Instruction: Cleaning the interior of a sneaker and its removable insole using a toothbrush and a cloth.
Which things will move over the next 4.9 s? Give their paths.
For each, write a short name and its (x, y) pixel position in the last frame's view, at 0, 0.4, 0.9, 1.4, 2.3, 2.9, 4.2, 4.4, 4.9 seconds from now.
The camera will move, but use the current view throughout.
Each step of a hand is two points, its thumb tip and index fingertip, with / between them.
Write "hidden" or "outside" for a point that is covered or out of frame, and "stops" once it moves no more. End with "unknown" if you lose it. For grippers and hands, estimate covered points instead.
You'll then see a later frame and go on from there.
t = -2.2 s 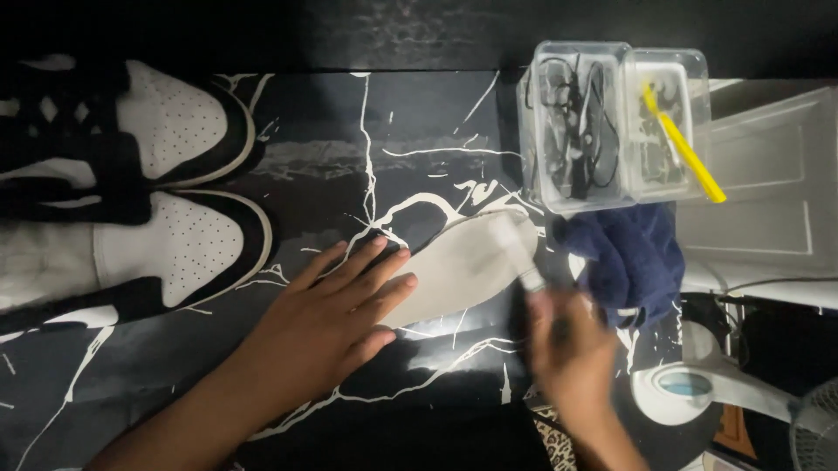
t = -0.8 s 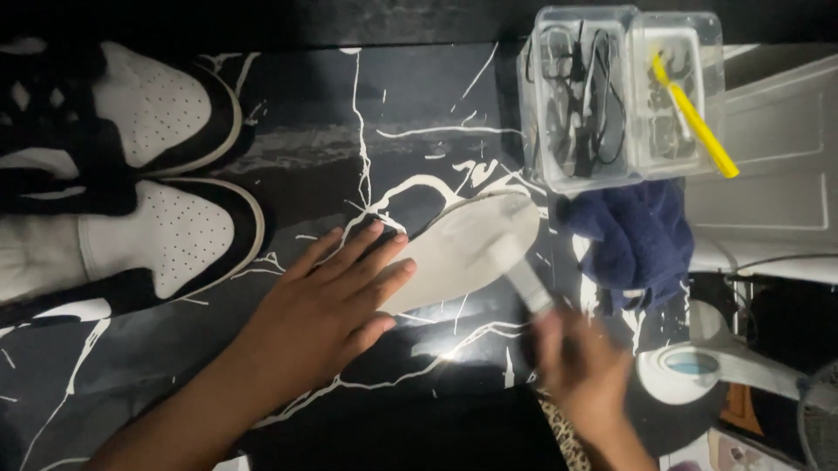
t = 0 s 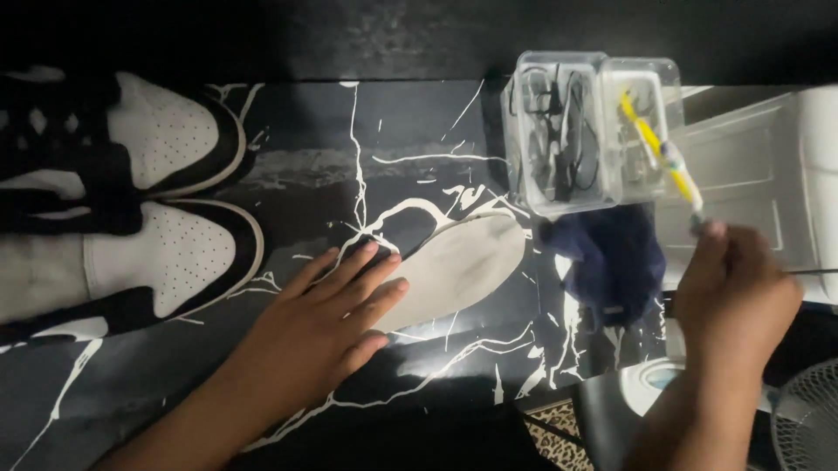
white toothbrush with teal accents: (689, 191) (659, 175) (677, 172) (590, 192) (550, 275) (510, 267) (518, 310) (535, 304) (523, 319)
right hand: (717, 233)/(706, 229) (684, 204)/(672, 208) (693, 207)/(701, 212) (618, 207)/(613, 209) (566, 307)/(564, 296) (517, 297)/(525, 291) (541, 344)/(528, 331) (545, 335)/(546, 312) (549, 352)/(534, 334)

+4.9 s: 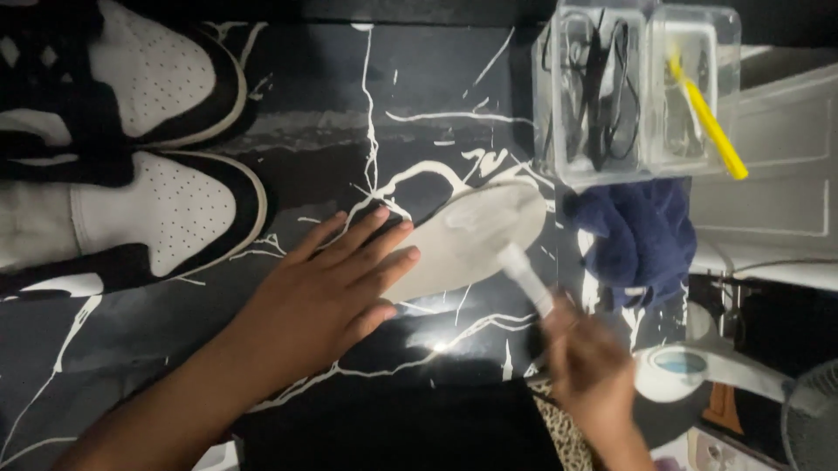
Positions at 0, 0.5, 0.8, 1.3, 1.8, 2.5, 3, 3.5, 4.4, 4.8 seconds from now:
white toothbrush with teal accents: (538, 296) (521, 302) (508, 299) (482, 258) (494, 253) (707, 200) (699, 179) (742, 158) (635, 188) (583, 253)
right hand: (563, 331)/(549, 312) (543, 335)/(532, 319) (525, 329)/(524, 299) (503, 292)/(491, 273) (515, 283)/(507, 264) (727, 236)/(704, 257) (711, 198)/(719, 199) (768, 201)/(774, 189) (680, 216)/(670, 212) (601, 288)/(597, 276)

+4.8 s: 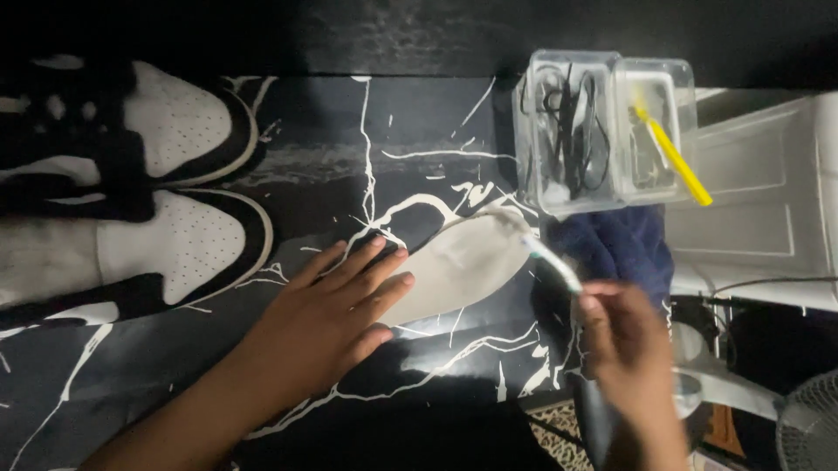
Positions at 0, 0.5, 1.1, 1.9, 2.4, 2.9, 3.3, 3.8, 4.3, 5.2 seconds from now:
white toothbrush with teal accents: (567, 275) (521, 311) (537, 303) (553, 256) (495, 260) (503, 274) (522, 298) (544, 305) (543, 297) (520, 253)
right hand: (586, 307)/(581, 297) (544, 341)/(541, 331) (551, 330)/(558, 327) (569, 285)/(570, 284) (509, 287)/(515, 282) (519, 307)/(522, 300) (547, 341)/(536, 317) (554, 332)/(566, 328) (552, 322)/(558, 322) (535, 282)/(538, 266)

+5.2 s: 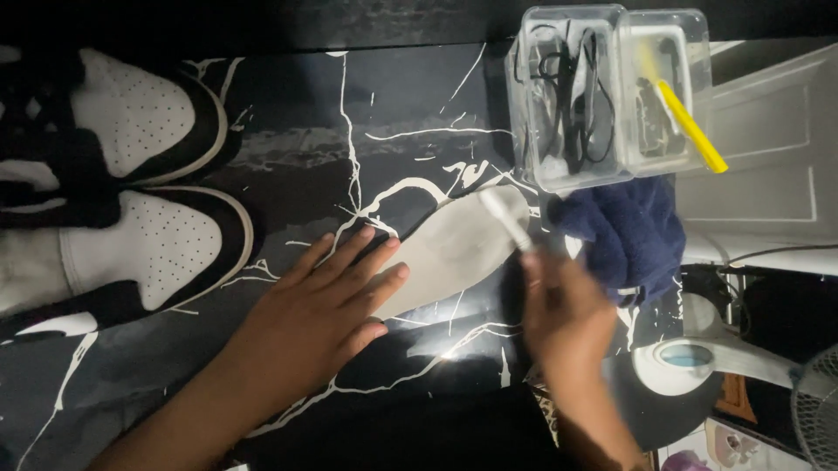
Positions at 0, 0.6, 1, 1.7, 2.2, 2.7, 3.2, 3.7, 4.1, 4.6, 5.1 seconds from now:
white toothbrush with teal accents: (519, 235) (496, 238) (495, 267) (548, 286) (690, 155) (720, 142) (609, 177) (587, 68) (639, 109) (629, 160) (617, 175)
right hand: (535, 266)/(538, 249) (505, 271)/(508, 263) (506, 299)/(509, 281) (561, 315)/(560, 304) (702, 169)/(715, 171) (743, 170)/(762, 176) (643, 178)/(679, 222) (610, 77)/(624, 77) (683, 140)/(685, 143) (659, 190)/(663, 188) (650, 205)/(654, 210)

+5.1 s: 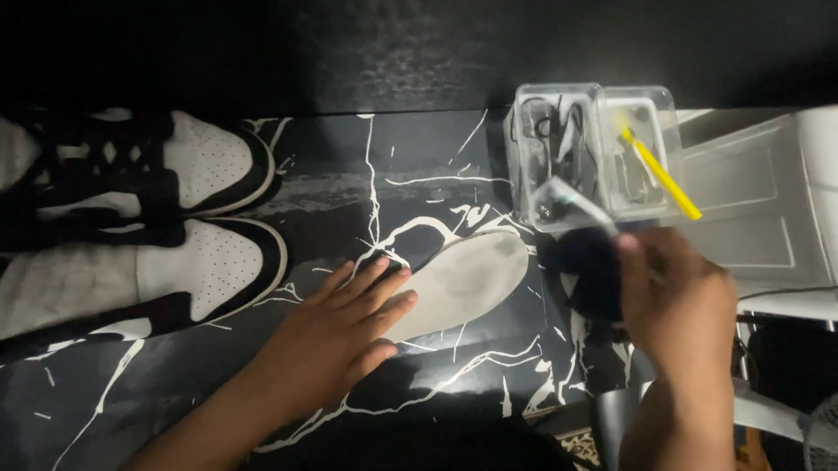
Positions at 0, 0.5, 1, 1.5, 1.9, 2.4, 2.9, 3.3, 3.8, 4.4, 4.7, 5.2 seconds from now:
white toothbrush with teal accents: (600, 217) (536, 288) (467, 304) (517, 283) (480, 312) (514, 307) (542, 282) (533, 278) (542, 270) (528, 290) (548, 281) (531, 308)
right hand: (628, 242)/(634, 247) (556, 317)/(552, 307) (482, 331)/(483, 318) (533, 320)/(531, 308) (493, 341)/(494, 326) (528, 341)/(532, 323) (556, 302)/(551, 299) (546, 302)/(545, 295) (554, 289)/(557, 287) (539, 311)/(542, 281) (558, 298)/(559, 312) (548, 332)/(544, 337)

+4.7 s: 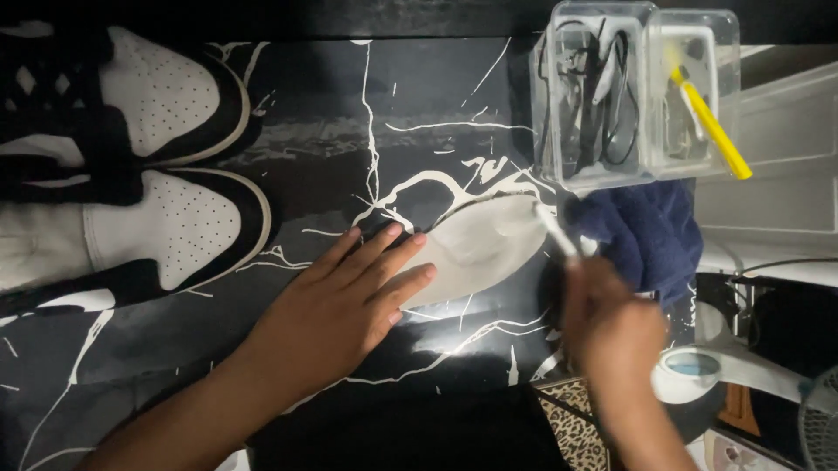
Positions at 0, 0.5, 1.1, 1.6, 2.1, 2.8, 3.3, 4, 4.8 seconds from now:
white toothbrush with teal accents: (566, 246) (544, 275) (556, 282) (536, 282) (595, 270) (703, 143) (727, 146) (618, 64) (702, 104)
right hand: (576, 266)/(575, 280) (562, 302)/(557, 306) (567, 305)/(575, 305) (555, 309)/(554, 303) (613, 301)/(604, 294) (731, 158)/(741, 166) (763, 162)/(757, 165) (632, 85)/(642, 80) (738, 122)/(696, 140)

